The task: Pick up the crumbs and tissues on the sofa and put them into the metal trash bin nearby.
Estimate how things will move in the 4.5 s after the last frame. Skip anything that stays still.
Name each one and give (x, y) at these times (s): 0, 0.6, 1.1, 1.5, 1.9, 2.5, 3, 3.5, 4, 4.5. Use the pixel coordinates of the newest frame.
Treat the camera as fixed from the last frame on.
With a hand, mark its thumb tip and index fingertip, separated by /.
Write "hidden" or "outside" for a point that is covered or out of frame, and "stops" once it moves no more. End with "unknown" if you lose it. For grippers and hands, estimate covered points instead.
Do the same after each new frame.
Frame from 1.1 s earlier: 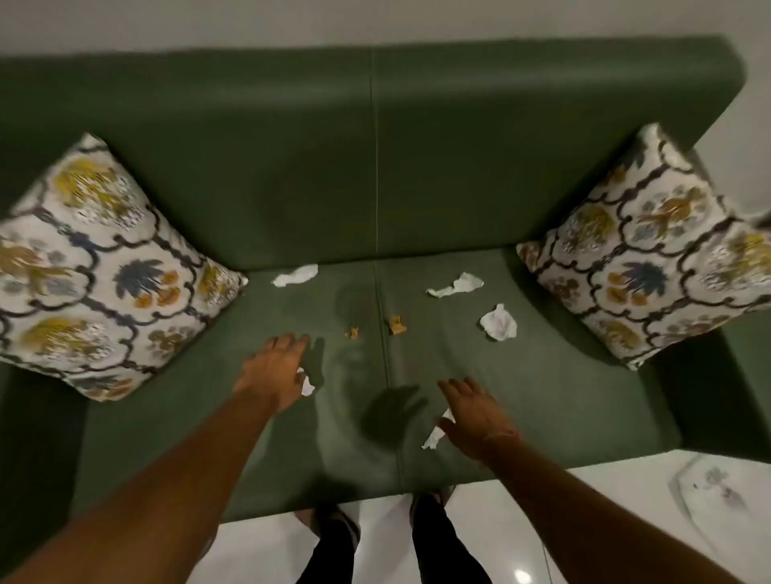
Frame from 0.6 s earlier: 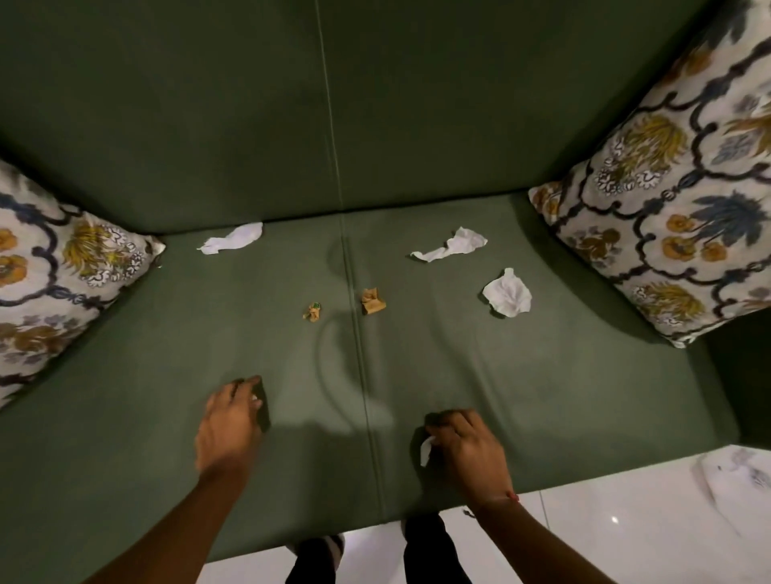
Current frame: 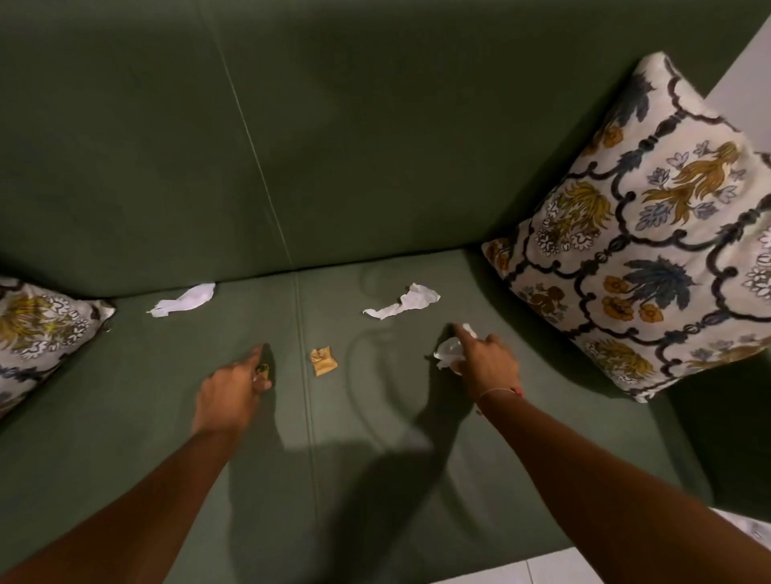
round crumpled white tissue: (452, 350) (346, 439) outside outside outside hidden hidden hidden hidden hidden
long twisted white tissue: (405, 301) (405, 301) (405, 301) (405, 301) (405, 301) (405, 301) (405, 300) (394, 337) (316, 355) (222, 438)
flat oblong white tissue: (183, 300) (183, 300) (183, 300) (183, 300) (183, 300) (183, 300) (183, 300) (183, 300) (193, 300) (106, 453)
small orange-brown crumb: (263, 374) (212, 436) hidden hidden hidden hidden hidden hidden hidden hidden
larger orange-brown crumb: (323, 360) (323, 360) (323, 360) (323, 360) (323, 360) (323, 360) (323, 365) (292, 353) hidden hidden
left hand: (263, 385)/(263, 353) (200, 447)/(206, 437) outside outside outside outside (304, 360)/(312, 345) (280, 349)/(288, 335) (181, 316)/(175, 309) (87, 487)/(104, 483)
right hand: (455, 364)/(457, 322) (348, 446)/(351, 434) outside outside outside outside/(47, 538) (392, 330)/(391, 307) (404, 330)/(398, 313) (327, 339)/(315, 333) (211, 436)/(192, 450)

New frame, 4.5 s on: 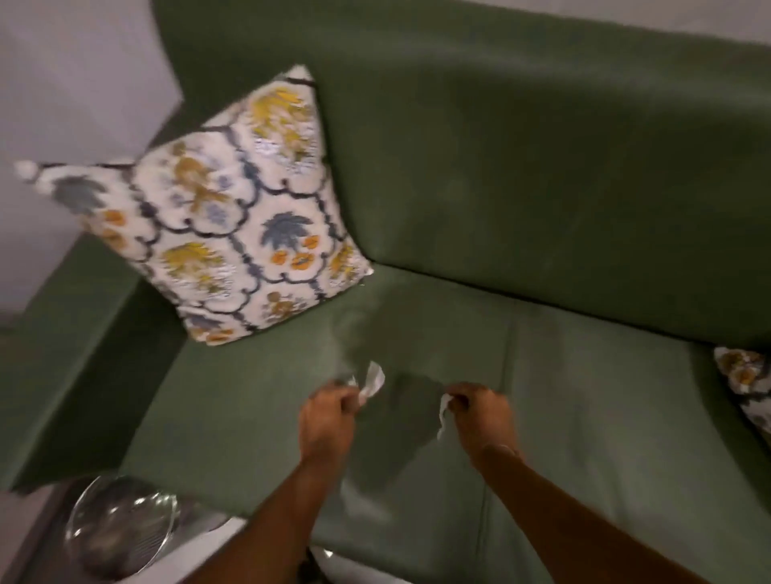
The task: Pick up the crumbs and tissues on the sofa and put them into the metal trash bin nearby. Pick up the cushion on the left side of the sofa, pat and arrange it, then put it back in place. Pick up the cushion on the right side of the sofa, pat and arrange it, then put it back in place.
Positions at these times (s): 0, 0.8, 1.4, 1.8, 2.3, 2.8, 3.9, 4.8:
long twisted white tissue: (443, 412) (113, 528) (113, 507) hidden hidden hidden hidden hidden
flat oblong white tissue: (370, 382) (66, 534) (92, 524) hidden hidden hidden hidden hidden
floral patterned cushion: (223, 217) (223, 217) (223, 217) (223, 217) (245, 228) (344, 203) (534, 303) (534, 303)
floral patterned cushion: (747, 383) (747, 383) (747, 383) (747, 383) (747, 383) (747, 383) outside (745, 327)
left hand: (357, 401)/(360, 403) (75, 554)/(77, 565) (59, 567)/(76, 563) (89, 480)/(107, 468) (204, 279)/(183, 272) (279, 240)/(277, 222) outside (731, 365)/(715, 320)
right hand: (455, 409)/(441, 413) (119, 517)/(129, 519) (121, 516)/(123, 501) (187, 410)/(192, 386) (311, 236)/(324, 205) (397, 259)/(424, 222) outside outside

